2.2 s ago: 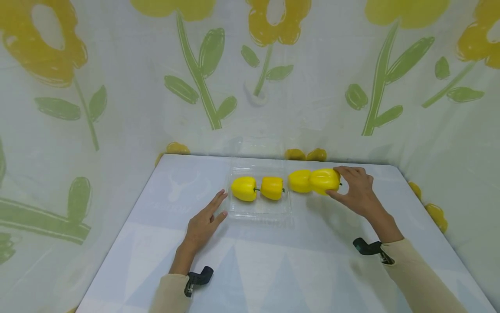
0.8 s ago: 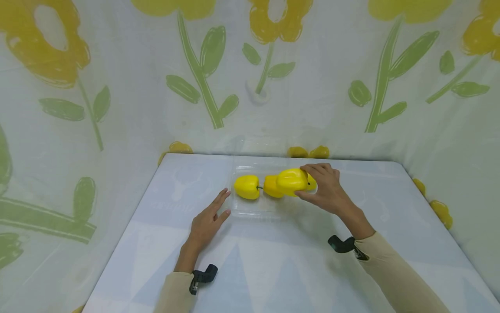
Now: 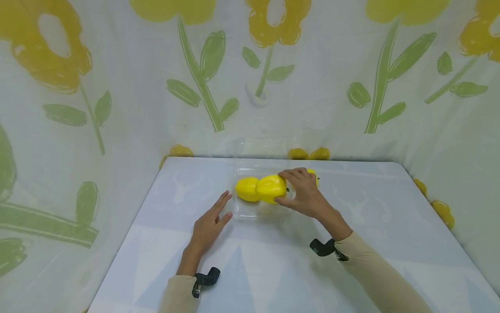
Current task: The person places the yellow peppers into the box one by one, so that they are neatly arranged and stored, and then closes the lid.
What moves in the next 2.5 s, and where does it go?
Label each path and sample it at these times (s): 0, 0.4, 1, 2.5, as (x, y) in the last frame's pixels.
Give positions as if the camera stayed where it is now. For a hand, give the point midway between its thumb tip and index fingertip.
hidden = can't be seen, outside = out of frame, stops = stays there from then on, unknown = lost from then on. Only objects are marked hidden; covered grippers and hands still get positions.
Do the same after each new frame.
yellow bell pepper: (271, 189) (263, 192) (253, 195) (248, 201)
right hand: (275, 189) (266, 191) (256, 194) (252, 197)

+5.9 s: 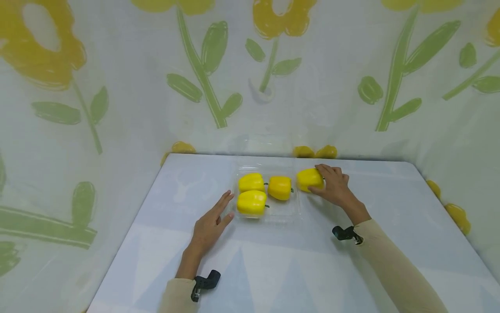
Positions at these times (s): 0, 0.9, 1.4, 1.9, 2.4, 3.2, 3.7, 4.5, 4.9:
yellow bell pepper: (310, 180) (316, 181) (321, 182) (317, 183) (311, 185) (297, 191) (289, 194) (283, 200) (283, 201)
right hand: (312, 178) (319, 179) (324, 181) (320, 183) (313, 186) (299, 192) (290, 195) (284, 200) (284, 201)

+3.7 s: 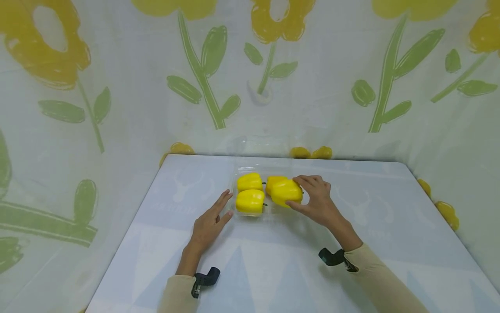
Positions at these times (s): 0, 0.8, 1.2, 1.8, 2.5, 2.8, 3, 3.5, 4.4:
yellow bell pepper: (287, 193) (281, 199) (280, 200) stops
right hand: (288, 193) (282, 198) (281, 199) (281, 200) (280, 199) (280, 201) (280, 201) (281, 201) (300, 182)

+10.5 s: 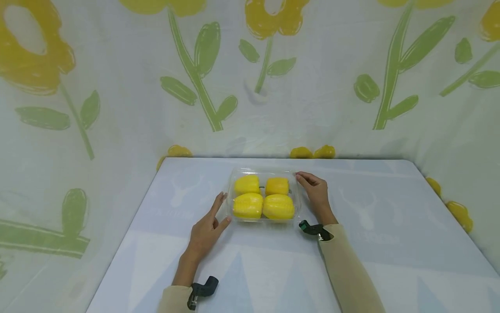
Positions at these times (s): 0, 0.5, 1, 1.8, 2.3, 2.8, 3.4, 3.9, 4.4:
right hand: (295, 175) (295, 176) (296, 182) (297, 194) (298, 200) (299, 205) (298, 211) (298, 217) (297, 221)

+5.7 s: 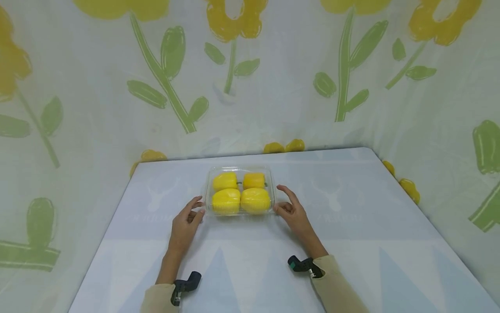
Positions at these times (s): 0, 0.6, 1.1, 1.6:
left hand: (201, 204) (203, 212) stops

